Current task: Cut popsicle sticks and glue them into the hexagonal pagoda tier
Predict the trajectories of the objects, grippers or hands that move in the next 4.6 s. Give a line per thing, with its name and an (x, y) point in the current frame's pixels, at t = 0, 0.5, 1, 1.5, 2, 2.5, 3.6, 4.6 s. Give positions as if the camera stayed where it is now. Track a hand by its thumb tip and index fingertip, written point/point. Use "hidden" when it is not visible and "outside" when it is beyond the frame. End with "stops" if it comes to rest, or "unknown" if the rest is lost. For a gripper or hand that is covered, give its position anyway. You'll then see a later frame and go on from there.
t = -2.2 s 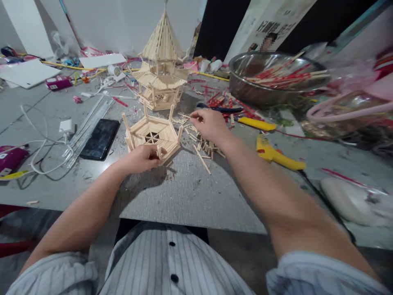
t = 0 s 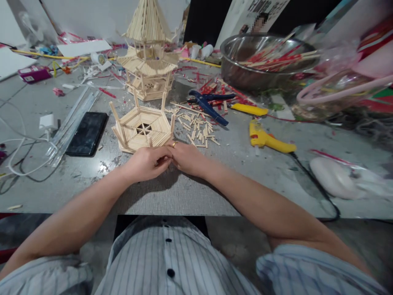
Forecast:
blue cutting pliers: (204, 102) (204, 102) (204, 102) (204, 103) (262, 54) (268, 61) (235, 115) (234, 136)
short wooden stick: hidden hidden (173, 159) (175, 164) (179, 166) (183, 159) (206, 166) (195, 155)
left hand: (167, 162)/(171, 161) (168, 158)/(165, 159) (170, 161)/(166, 165) (172, 164)/(170, 167) (176, 166)/(176, 167) (178, 161)/(179, 160) (205, 170)/(198, 176) (195, 157)/(189, 164)
right hand: (169, 157)/(165, 155) (172, 155)/(171, 158) (204, 117)/(204, 117) (211, 119)/(213, 113) (237, 95)/(249, 96) (263, 126)/(263, 118) (265, 138)/(209, 138) (205, 157)/(213, 148)

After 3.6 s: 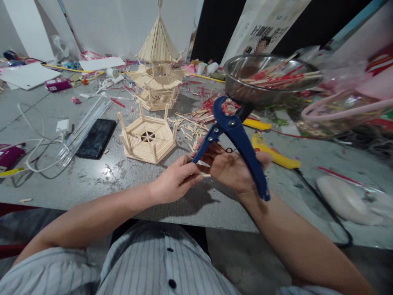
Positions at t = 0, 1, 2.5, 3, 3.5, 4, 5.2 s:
blue cutting pliers: (231, 129) (231, 148) (197, 161) (197, 152) (194, 155) (197, 153) (195, 156)
short wooden stick: (203, 175) (194, 163) (182, 162) (184, 151) (180, 154) (181, 151) hidden
left hand: (202, 178)/(196, 184) (194, 165)/(188, 171) (187, 163)/(187, 166) (183, 153)/(182, 161) (182, 155)/(185, 159) (182, 154)/(178, 158) (184, 158)/(180, 158)
right hand: (258, 152)/(207, 148) (204, 166)/(212, 158) (197, 171)/(195, 154) (199, 163)/(197, 145) (198, 166)/(194, 148) (202, 165)/(197, 147) (202, 168)/(198, 153)

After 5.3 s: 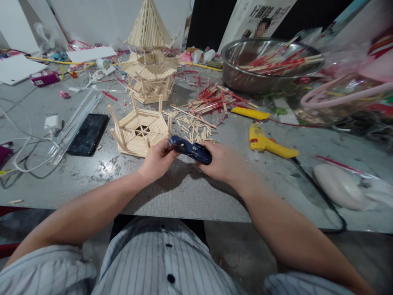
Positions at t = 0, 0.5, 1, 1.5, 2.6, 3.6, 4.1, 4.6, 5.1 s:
left hand: (179, 151)/(175, 153) (181, 152)/(177, 156) (178, 152)/(175, 158) (175, 154)/(177, 159) (187, 152)/(177, 163) (180, 151)/(178, 162) (180, 155)/(178, 160) (182, 154)/(179, 161) (189, 155)/(181, 165)
right hand: (199, 162)/(194, 146) (200, 162)/(198, 152) (200, 162)/(197, 151) (199, 161)/(194, 146) (202, 163)/(194, 147) (201, 163)/(198, 154) (201, 163)/(198, 153) (200, 162)/(193, 144) (202, 164)/(192, 145)

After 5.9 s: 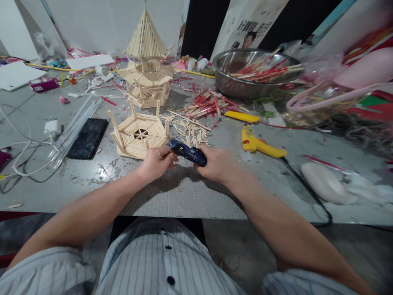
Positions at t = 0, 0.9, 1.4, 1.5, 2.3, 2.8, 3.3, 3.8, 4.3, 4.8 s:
left hand: (174, 155)/(176, 161) (175, 156)/(178, 162) (174, 153)/(181, 153) (173, 152)/(180, 153) (170, 151)/(178, 149) (175, 154)/(176, 160) (185, 155)/(177, 163) (171, 152)/(179, 153) (171, 155)/(179, 154) (170, 153)/(178, 151)
right hand: (197, 163)/(195, 154) (198, 163)/(189, 146) stops

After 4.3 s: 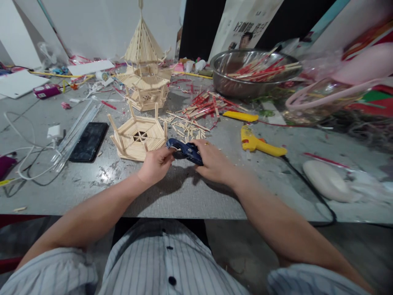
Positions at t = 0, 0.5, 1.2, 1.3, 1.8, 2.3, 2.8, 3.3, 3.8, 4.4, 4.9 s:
left hand: (170, 156)/(178, 155) (169, 154)/(177, 152) (169, 153)/(177, 154) (169, 154)/(174, 158) (171, 155)/(172, 161) (172, 154)/(172, 161) (172, 155)/(179, 155) (171, 152)/(179, 152) (173, 153)/(181, 154) (170, 156)/(179, 157) (179, 157)/(174, 166)
right hand: (196, 165)/(186, 146) (198, 165)/(186, 145) (196, 163)/(187, 145) (195, 162)/(187, 146) (194, 163)/(190, 150) (195, 164)/(193, 153) (197, 164)/(185, 144) stops

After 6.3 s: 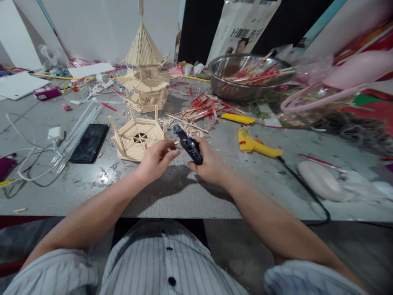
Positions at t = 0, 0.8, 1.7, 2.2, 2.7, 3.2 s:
blue cutting pliers: (187, 143) (193, 123) (187, 132) stops
short wooden stick: (176, 143) (194, 107) hidden hidden hidden hidden
left hand: (178, 152)/(177, 146) (199, 169)/(187, 137) (192, 158)/(190, 159) stops
right hand: (191, 162)/(187, 141) (179, 129)/(185, 137) (177, 138)/(182, 149) stops

